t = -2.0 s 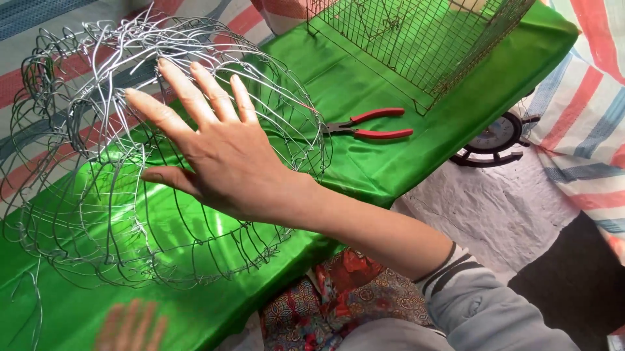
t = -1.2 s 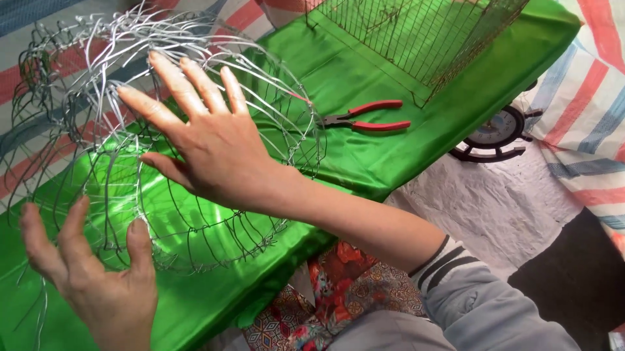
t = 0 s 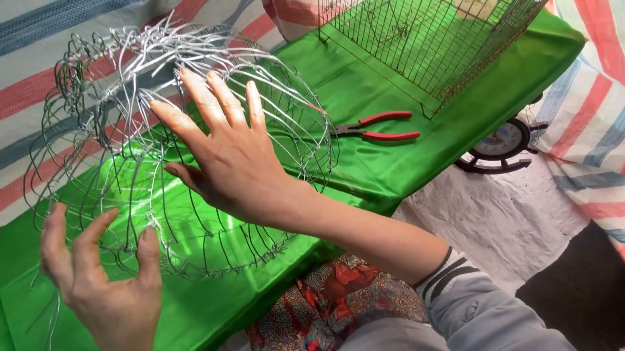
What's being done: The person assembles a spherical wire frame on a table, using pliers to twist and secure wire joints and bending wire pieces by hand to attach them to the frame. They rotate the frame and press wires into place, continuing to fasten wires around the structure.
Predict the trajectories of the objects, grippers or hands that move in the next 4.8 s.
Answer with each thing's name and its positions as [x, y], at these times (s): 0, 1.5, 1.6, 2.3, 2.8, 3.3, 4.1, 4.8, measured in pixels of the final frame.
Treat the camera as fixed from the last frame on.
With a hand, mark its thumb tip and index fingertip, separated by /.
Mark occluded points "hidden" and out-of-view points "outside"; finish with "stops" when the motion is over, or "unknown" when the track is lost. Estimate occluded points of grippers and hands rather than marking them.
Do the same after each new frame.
spherical silver wire frame: [182, 148] [176, 161] [172, 159] [196, 154] [205, 160] [197, 158] [179, 152] [89, 186]
left hand: [147, 230]/[115, 215] [55, 256]/[77, 238] [50, 256]/[74, 238] [49, 255]/[70, 238] [73, 185]/[24, 159] [122, 85]/[127, 65] [89, 84]/[62, 77] outside
right hand: [166, 168]/[156, 105] [309, 84]/[296, 103] [307, 82]/[295, 101] [298, 79]/[281, 93] [311, 83]/[301, 87] [346, 134]/[343, 116] [345, 141]/[343, 123] [346, 141]/[344, 123]

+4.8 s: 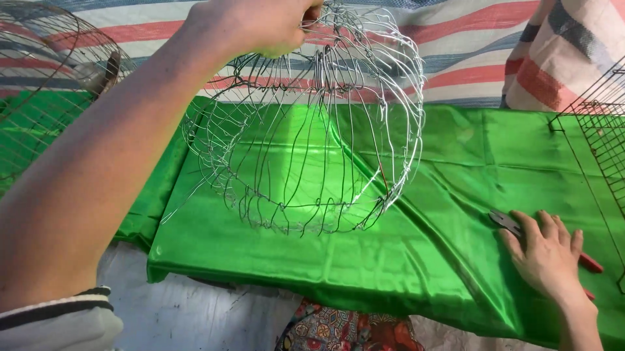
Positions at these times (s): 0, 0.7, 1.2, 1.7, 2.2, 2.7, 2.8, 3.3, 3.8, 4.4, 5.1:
spherical silver wire frame: [307, 122] [325, 156] [326, 153] [327, 150] [322, 147] [323, 146] [322, 145] [318, 144] [317, 146] [322, 157] [326, 157]
left hand: [289, 31]/[301, 32] [315, 92]/[332, 76] unknown
right hand: [505, 231]/[515, 213] [505, 233]/[513, 215] [506, 232]/[516, 213] [498, 146]/[488, 132] [443, 102]/[446, 105] [438, 101]/[453, 113] [441, 101]/[450, 109] [450, 110]/[452, 107] [472, 139]/[463, 134] [534, 222]/[518, 214] [488, 191]/[485, 164]

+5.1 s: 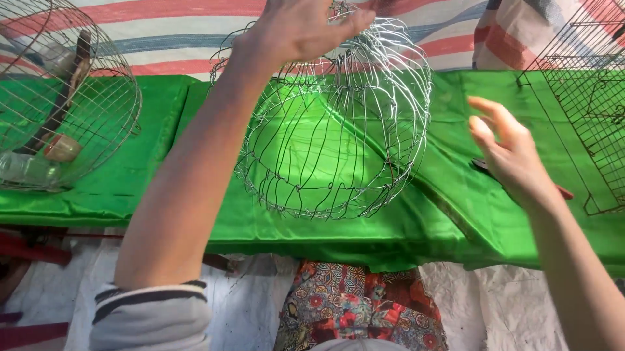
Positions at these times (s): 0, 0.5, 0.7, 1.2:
left hand: [372, 14]/outside [357, 31]/outside [354, 33]/outside unknown
right hand: [472, 122]/[467, 102] [404, 85]/[407, 59] [401, 84]/[405, 59] [478, 101]/[464, 97]

